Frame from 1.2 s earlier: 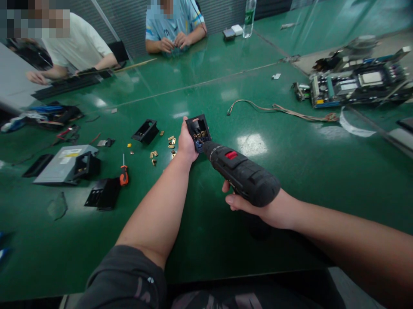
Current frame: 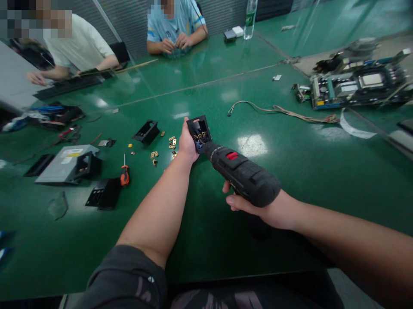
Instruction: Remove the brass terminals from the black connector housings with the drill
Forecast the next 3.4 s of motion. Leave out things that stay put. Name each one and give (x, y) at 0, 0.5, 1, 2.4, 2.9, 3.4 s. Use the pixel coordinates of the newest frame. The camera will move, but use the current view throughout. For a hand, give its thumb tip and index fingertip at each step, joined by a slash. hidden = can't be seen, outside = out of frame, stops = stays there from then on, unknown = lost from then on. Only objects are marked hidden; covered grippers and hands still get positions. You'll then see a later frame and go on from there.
black cordless drill: (245, 176) (245, 176) (247, 179) (251, 186) (253, 183) (250, 182)
right hand: (221, 201)/(218, 160) (221, 201)/(215, 165) (225, 202)/(221, 185) (230, 215)/(228, 200) (226, 216)/(217, 171) (225, 212)/(218, 167)

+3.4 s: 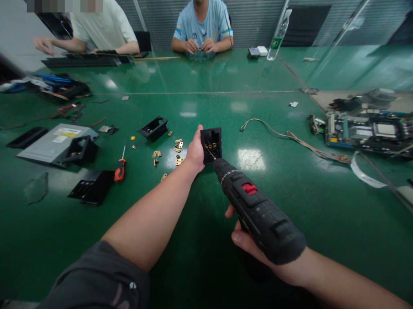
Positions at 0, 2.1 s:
black cordless drill: (258, 213) (259, 191)
left hand: (199, 122)/(216, 132) (189, 117)/(208, 128)
right hand: (225, 241)/(225, 186) (235, 222)/(235, 199)

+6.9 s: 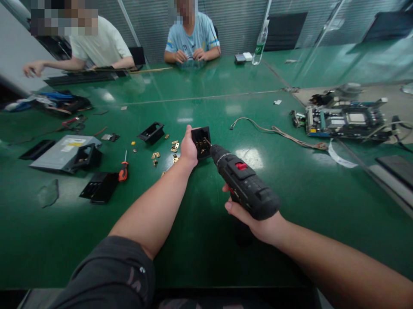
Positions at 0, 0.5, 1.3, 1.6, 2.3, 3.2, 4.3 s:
black cordless drill: (245, 185) (247, 175) (242, 166) (239, 168) (247, 164) (241, 167) (234, 171)
black connector housing: (201, 142) (191, 141) (195, 148) (194, 152) (178, 155) (157, 160) (148, 159)
left hand: (186, 122)/(200, 132) (168, 124)/(186, 127) (177, 131)/(188, 135) (198, 148)/(185, 139) (181, 153)/(165, 151) (149, 172)/(152, 165) (156, 141)/(147, 132)
right hand: (223, 205)/(224, 181) (228, 195)/(225, 185) (236, 173)/(218, 170) (234, 175)/(216, 170) (242, 168)/(227, 162) (233, 175)/(221, 171) (226, 181)/(215, 179)

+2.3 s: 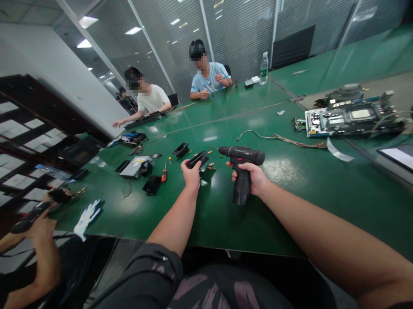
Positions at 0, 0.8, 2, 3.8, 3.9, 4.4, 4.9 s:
black cordless drill: (243, 163) (239, 165) (234, 169) stops
black connector housing: (197, 161) (184, 167) (179, 166) stops
black connector housing: (181, 150) (181, 150) (182, 150) (202, 154) stops
left hand: (200, 161)/(189, 160) (179, 175)/(181, 171) (184, 154)/(179, 149) unknown
right hand: (238, 166)/(229, 163) (232, 171)/(226, 170) (227, 175)/(221, 176) (227, 182)/(224, 176) stops

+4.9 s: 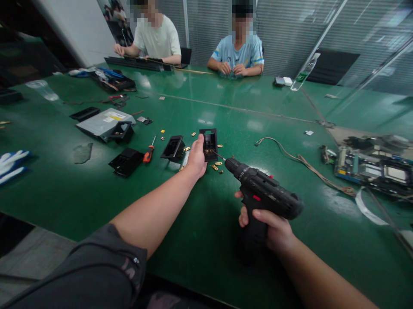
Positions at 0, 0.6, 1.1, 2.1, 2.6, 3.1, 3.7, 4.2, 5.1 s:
black cordless drill: (262, 192) (262, 192) (263, 193) (263, 195) (262, 198) stops
left hand: (200, 131)/(207, 140) (201, 131)/(205, 141) (202, 134)/(205, 141) (189, 128)/(207, 141) (193, 129)/(206, 140) (192, 127)/(206, 140) (194, 129)/(209, 138) stops
right hand: (252, 210)/(242, 195) (250, 210)/(239, 195) (248, 209)/(243, 191) (246, 212)/(241, 190) (245, 214)/(240, 210) (245, 216)/(241, 214) (241, 218)/(238, 215) (247, 215)/(240, 210) (242, 215)/(238, 213)

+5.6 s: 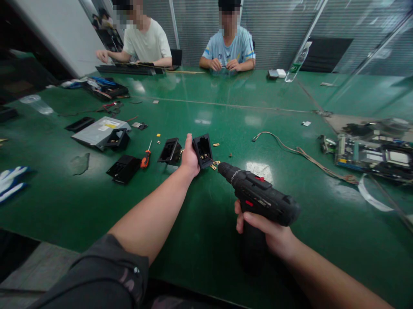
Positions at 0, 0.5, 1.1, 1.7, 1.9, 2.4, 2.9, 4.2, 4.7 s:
right hand: (241, 215)/(238, 213) (241, 215)/(238, 210) (242, 214)/(230, 201) (240, 215)/(237, 214) stops

